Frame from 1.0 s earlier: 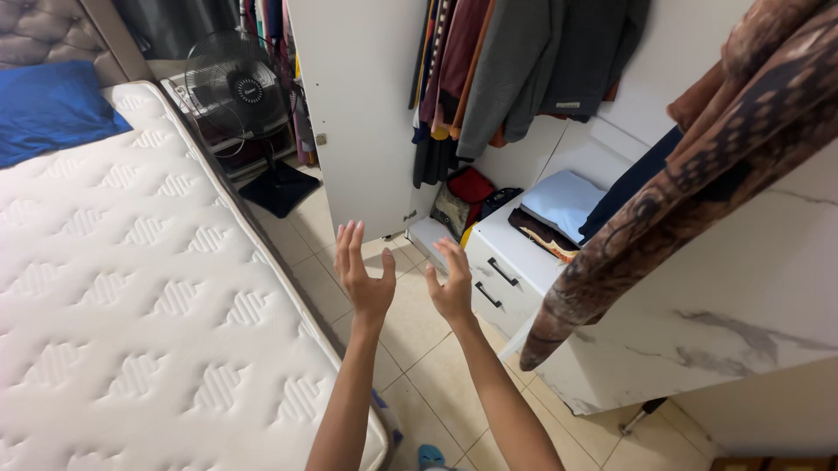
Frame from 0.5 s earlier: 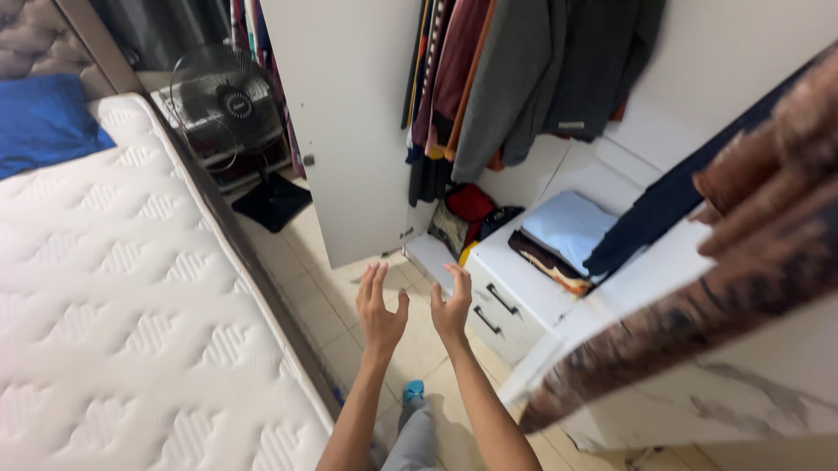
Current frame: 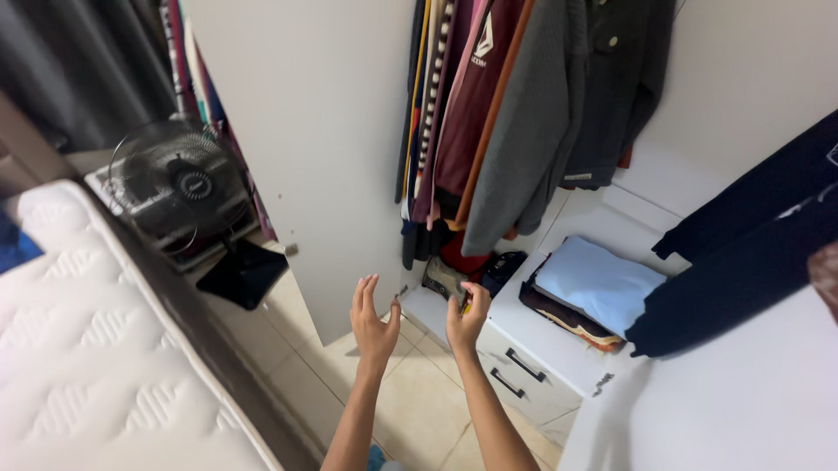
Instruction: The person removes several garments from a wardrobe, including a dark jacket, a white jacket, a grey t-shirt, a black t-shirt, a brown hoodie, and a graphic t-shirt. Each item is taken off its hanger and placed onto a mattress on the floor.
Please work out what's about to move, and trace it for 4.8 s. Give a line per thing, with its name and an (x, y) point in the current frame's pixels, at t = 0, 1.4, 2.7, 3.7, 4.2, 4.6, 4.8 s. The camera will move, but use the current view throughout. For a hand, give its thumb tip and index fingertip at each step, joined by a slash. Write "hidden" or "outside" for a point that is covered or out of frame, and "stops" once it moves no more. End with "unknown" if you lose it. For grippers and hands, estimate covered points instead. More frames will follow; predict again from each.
navy graphic sweatshirt on a red hanger: (746, 249) (746, 249) outside outside (827, 206) (773, 306) (661, 373)
left hand: (392, 302)/(374, 278) (610, 198)/(611, 171) outside outside outside outside outside
right hand: (454, 298)/(461, 285) (659, 214)/(679, 199) outside outside outside outside (747, 408)/(625, 431)

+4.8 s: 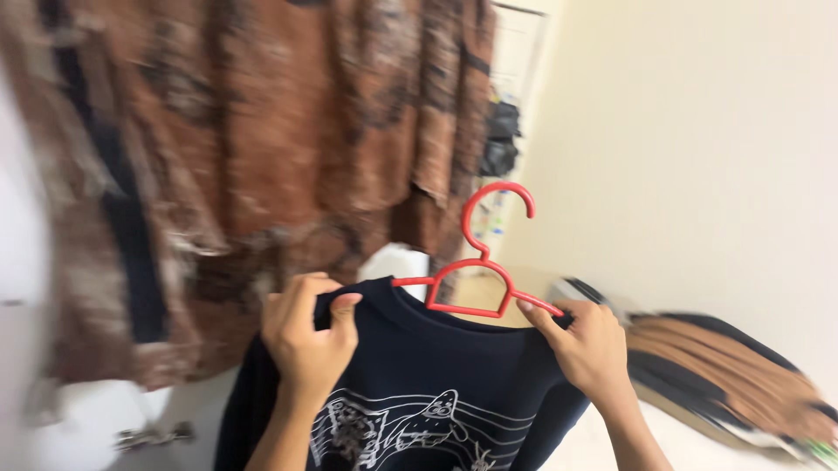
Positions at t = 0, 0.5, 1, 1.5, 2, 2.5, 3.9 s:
navy graphic sweatshirt on a red hanger: (416, 399) (601, 465) (544, 420) (475, 361) (458, 322) (509, 308) (546, 260)
left hand: (359, 282)/(335, 288) (580, 325)/(554, 324) (522, 310)/(509, 309) (478, 281)/(469, 277) (459, 263)/(454, 265) (469, 271)/(467, 274) (579, 218)/(573, 215)
right hand: (523, 305)/(554, 339) (736, 409)/(770, 466) (610, 361)/(628, 390) (516, 327)/(528, 343) (490, 298)/(497, 312) (525, 260)/(536, 266) (595, 287)/(586, 290)

